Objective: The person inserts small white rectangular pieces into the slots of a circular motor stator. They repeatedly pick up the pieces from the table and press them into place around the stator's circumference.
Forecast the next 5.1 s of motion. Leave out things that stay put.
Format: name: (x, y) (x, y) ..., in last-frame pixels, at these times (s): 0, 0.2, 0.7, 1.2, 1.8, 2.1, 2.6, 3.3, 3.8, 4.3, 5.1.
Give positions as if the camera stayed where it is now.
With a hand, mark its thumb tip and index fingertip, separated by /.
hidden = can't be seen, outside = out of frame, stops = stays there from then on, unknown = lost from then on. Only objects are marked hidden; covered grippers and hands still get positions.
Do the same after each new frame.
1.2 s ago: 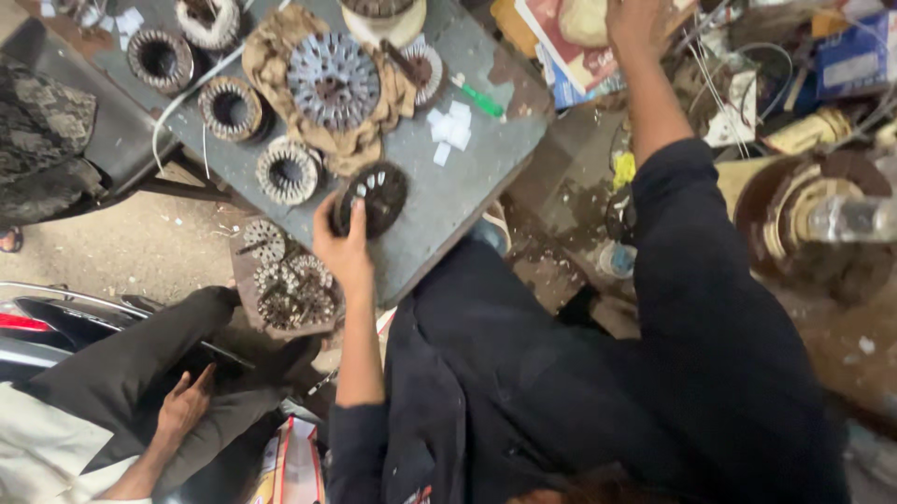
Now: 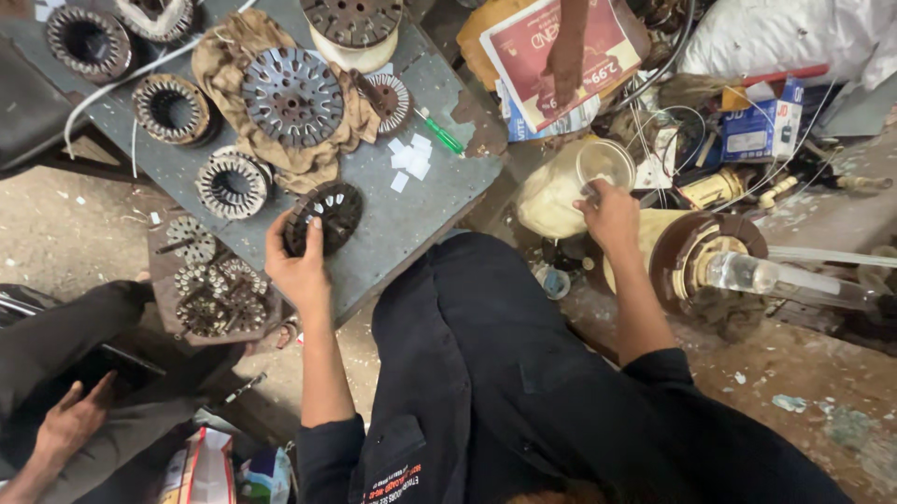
dark round motor stator: (325, 218) (323, 223) (312, 224) (299, 230) (297, 235) (301, 228) (323, 206) (328, 188) (335, 190) (341, 168) (341, 168)
clear plastic jar with cream contents: (575, 188) (573, 179) (578, 151) (582, 158) (599, 71) (573, 45) (560, 44) stops
left hand: (315, 222)/(294, 215) (315, 224)/(292, 216) (308, 223)/(283, 216) (303, 226)/(277, 218) (301, 229)/(275, 222) (295, 234)/(267, 227) (308, 224)/(281, 217) (296, 235)/(272, 226) (300, 239)/(268, 229) (315, 243)/(313, 232) (320, 233)/(318, 227)
right hand: (575, 202)/(589, 186) (573, 194)/(588, 176) (576, 170)/(588, 158) (579, 172)/(591, 158) (603, 89)/(615, 76) (575, 60)/(581, 37) (403, 193)/(377, 190) (376, 198)/(355, 201) (377, 210)/(365, 202) (342, 223)/(331, 210) (332, 231)/(318, 222)

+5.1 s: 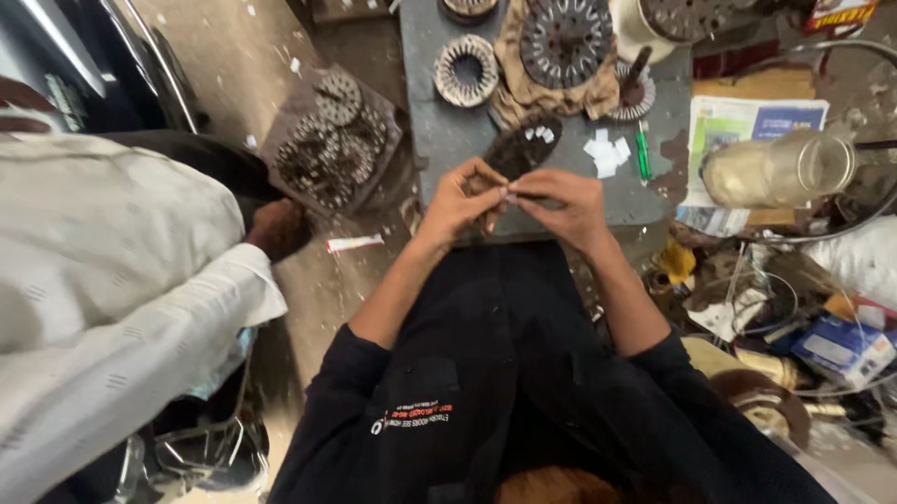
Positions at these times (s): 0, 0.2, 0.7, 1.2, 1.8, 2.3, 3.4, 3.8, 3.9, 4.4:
small white rectangular piece: (510, 195) (538, 161) (516, 148) hidden hidden hidden hidden hidden hidden hidden
small white rectangular piece: hidden hidden hidden hidden hidden (576, 148) (540, 148) (524, 140) (528, 133) hidden
left hand: (503, 187)/(502, 181) (476, 156)/(471, 140) (494, 151)/(499, 136) (500, 152)/(505, 137) (519, 150)/(505, 130) (527, 158)/(513, 142) (481, 154)/(474, 139) (501, 144)/(505, 125) (505, 142)/(509, 123) (510, 141)/(513, 122)
right hand: (520, 193)/(521, 177) (541, 169)/(546, 158) (519, 150)/(524, 144) (524, 153)/(529, 148) (583, 166)/(588, 152) (575, 153)/(578, 139) (544, 157)/(548, 146) (533, 146)/(537, 136) (533, 137)/(537, 128) (537, 137)/(541, 130)

